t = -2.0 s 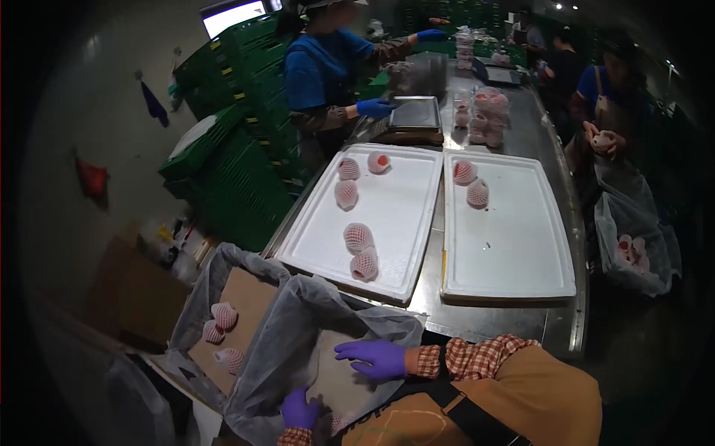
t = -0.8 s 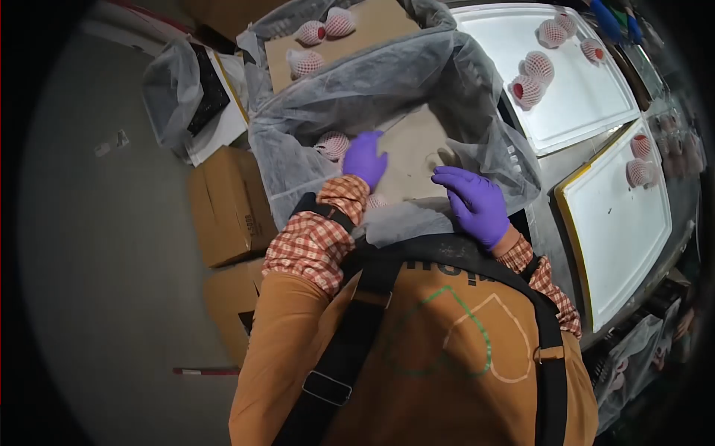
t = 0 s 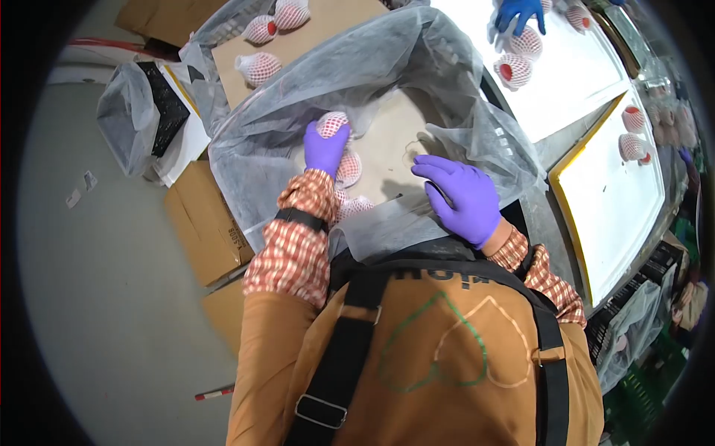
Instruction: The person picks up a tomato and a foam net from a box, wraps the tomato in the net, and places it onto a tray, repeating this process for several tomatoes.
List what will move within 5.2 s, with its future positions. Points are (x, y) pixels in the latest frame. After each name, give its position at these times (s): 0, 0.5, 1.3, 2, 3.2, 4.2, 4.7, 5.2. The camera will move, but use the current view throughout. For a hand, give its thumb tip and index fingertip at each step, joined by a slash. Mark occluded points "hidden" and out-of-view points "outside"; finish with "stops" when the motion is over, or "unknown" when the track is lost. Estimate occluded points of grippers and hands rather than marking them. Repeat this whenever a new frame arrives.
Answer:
tomato in white foam net: (333, 126) (405, 154) (322, 114) (241, 55) stops
red tomato: (347, 167) (347, 167) (347, 167) (385, 174) (427, 161) (417, 173) (424, 165) (412, 183)
white foam net: (347, 167) (347, 167) (347, 167) (385, 174) (427, 160) (423, 151) (430, 149) (463, 180)
left hand: (344, 127)/(319, 120) (389, 153)/(398, 121) (332, 122)/(308, 90) (382, 192)/(390, 158) (434, 174)/(393, 115) (423, 188)/(394, 116) (428, 173)/(405, 122) (372, 155)/(425, 131)
right hand: (435, 187)/(420, 170) (434, 149)/(405, 140) (461, 154)/(446, 138) (462, 168)/(447, 153) (437, 165)/(441, 122) (428, 175)/(425, 136) (434, 164)/(426, 128) (477, 170)/(458, 161)

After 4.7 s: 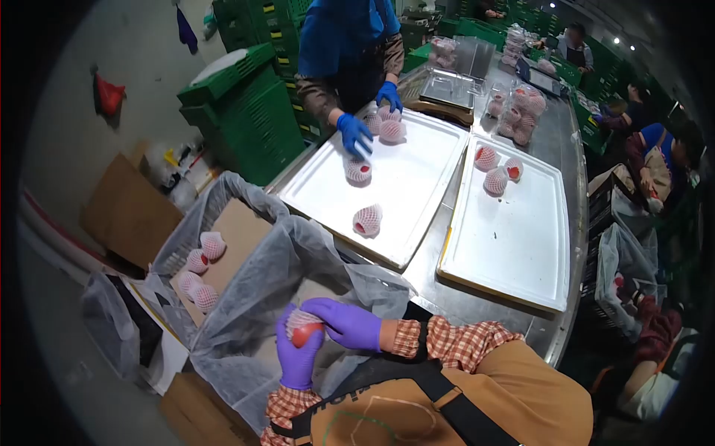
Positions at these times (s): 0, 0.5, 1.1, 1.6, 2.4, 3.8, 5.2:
red tomato: (304, 330) (294, 338) (314, 331) (297, 313) (336, 298) (329, 313) (384, 192)
white foam net: (303, 320) (334, 323) (346, 297) (342, 278) (330, 327) (331, 311) (384, 192)
left hand: (319, 333)/(294, 309) (270, 336)/(304, 309) (291, 328)/(315, 314) (320, 328)/(282, 299) (303, 343)/(295, 325) (318, 333)/(274, 296) (316, 375)/(293, 356)
right hand: (323, 325)/(305, 307) (351, 314)/(340, 314) (359, 284)/(331, 282) (349, 302)/(333, 279) (339, 294)/(315, 302) (311, 305)/(303, 300) (332, 328)/(319, 318)

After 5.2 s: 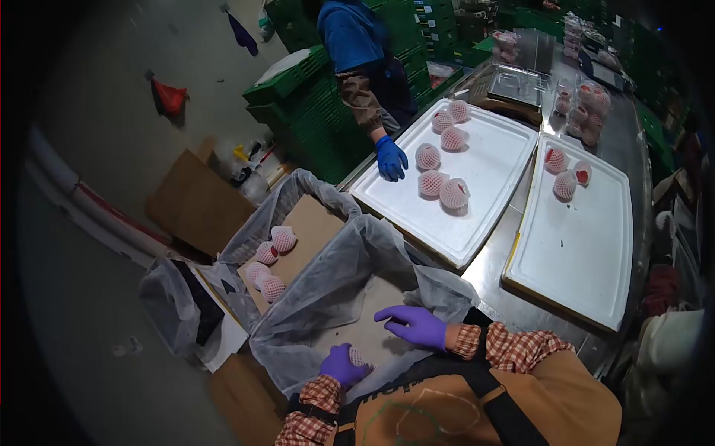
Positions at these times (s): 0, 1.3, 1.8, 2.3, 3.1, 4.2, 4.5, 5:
red tomato: (356, 357) (356, 327) (357, 327) (348, 320) (396, 298) (383, 304) (438, 239) (405, 228)
white foam net: (356, 357) (387, 315) (401, 309) (408, 286) (382, 314) (377, 303) (438, 239) (405, 228)
red tomato: hidden hidden hidden hidden hidden (326, 364) (340, 367) (354, 369)
white foam net: hidden hidden hidden hidden hidden (326, 364) (340, 367) (354, 369)
left hand: (368, 370)/(349, 350) (328, 333)/(354, 302) (321, 324)/(368, 308) (367, 329)/(343, 295) (355, 316)/(355, 301) (378, 318)/(355, 291) (360, 343)/(352, 325) (352, 372)/(351, 353)
right hand: (389, 329)/(378, 318) (396, 300)/(389, 302) (415, 296)/(394, 289) (430, 293)/(415, 277) (421, 289)/(395, 288) (391, 311)/(385, 281) (455, 238)/(442, 229) (421, 288)/(408, 280)

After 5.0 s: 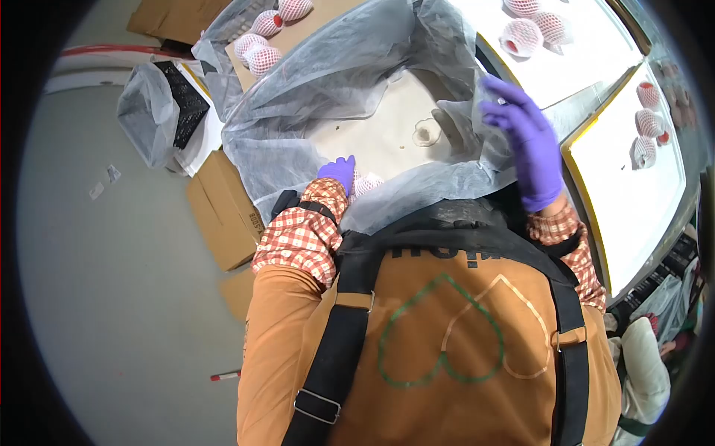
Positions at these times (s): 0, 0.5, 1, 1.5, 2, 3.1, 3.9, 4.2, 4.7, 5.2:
red tomato: (350, 182) (361, 131) (418, 124) (420, 126) (420, 122) (414, 137) (451, 131) (465, 130) (479, 123) (432, 139)
white foam net: (350, 182) (361, 131) (418, 124) (420, 126) (421, 113) (484, 128) (423, 114) (434, 149) (436, 136) (419, 103)
left hand: (346, 186)/(350, 161) (375, 145)/(349, 119) (432, 150)/(399, 91) (422, 154)/(411, 91) (437, 156)/(390, 91) (423, 173)/(413, 99) (381, 130)/(375, 99) (421, 143)/(440, 125) (410, 146)/(428, 97) (393, 118)/(366, 59)
right hand: (507, 111)/(489, 88) (457, 137)/(441, 116) (421, 128)/(418, 91) (483, 88)/(446, 68) (447, 116)/(434, 97) (514, 147)/(493, 107) (476, 159)/(450, 109) (510, 141)/(460, 113) (517, 112)/(464, 101) (452, 161)/(443, 104)

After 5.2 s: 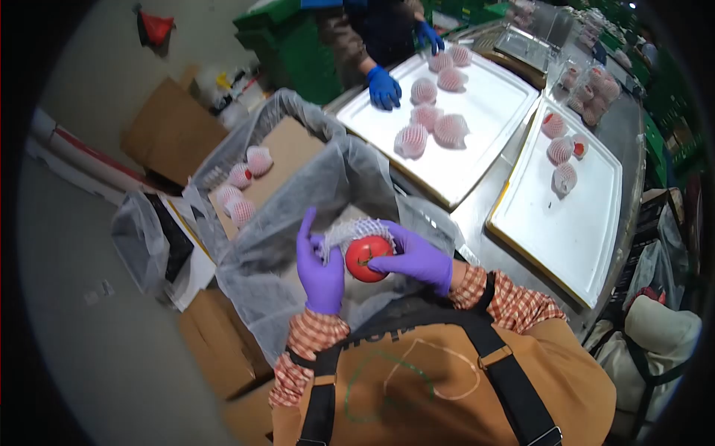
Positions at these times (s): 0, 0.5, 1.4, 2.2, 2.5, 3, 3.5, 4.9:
red tomato: (369, 258) (442, 172) stops
white foam net: (355, 234) (442, 172) stops
red tomato: hidden hidden (338, 261) (351, 238) (344, 250) (336, 258) (360, 265) (400, 240)
white foam net: hidden hidden (338, 261) (349, 234) (346, 240) (380, 255) (400, 233) (378, 272)
left hand: (336, 249)/(311, 213) (375, 275)/(376, 247) (343, 272)/(329, 251) (377, 271)/(331, 228) (366, 262)/(326, 222) (295, 249)/(339, 234) (364, 283)/(346, 246) (359, 271)/(363, 245)
right hand: (374, 267)/(363, 232) (452, 177)/(457, 157) (371, 265)/(359, 253) (363, 227)/(360, 221) (366, 250)/(361, 226) (400, 246)/(383, 239) (413, 234)/(385, 215) (408, 229)/(371, 234)

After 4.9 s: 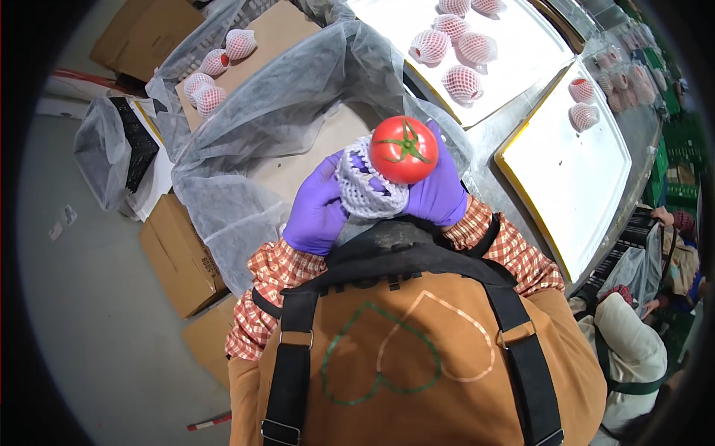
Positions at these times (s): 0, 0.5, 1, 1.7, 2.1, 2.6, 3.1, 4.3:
red tomato: (403, 149) (372, 176) (473, 96) (514, 70) stops
white foam net: (369, 184) (343, 151) (473, 96) (514, 70) stops
tomato in white foam net: hidden hidden hidden hidden hidden (349, 183) (347, 211) (359, 197)
left hand: (351, 181)/(360, 147) (340, 162)/(306, 100) (402, 201)/(422, 163) (312, 233)/(304, 228) (306, 222)/(298, 220) (344, 201)/(339, 174) (377, 222)/(322, 191) (369, 223)/(323, 178)
right hand: (427, 138)/(375, 134) (391, 189)/(372, 136) (459, 118)/(463, 96) (393, 182)/(375, 171) (401, 192)/(388, 181) (390, 184)/(365, 161) (363, 189)/(340, 173) (383, 228)/(369, 166)

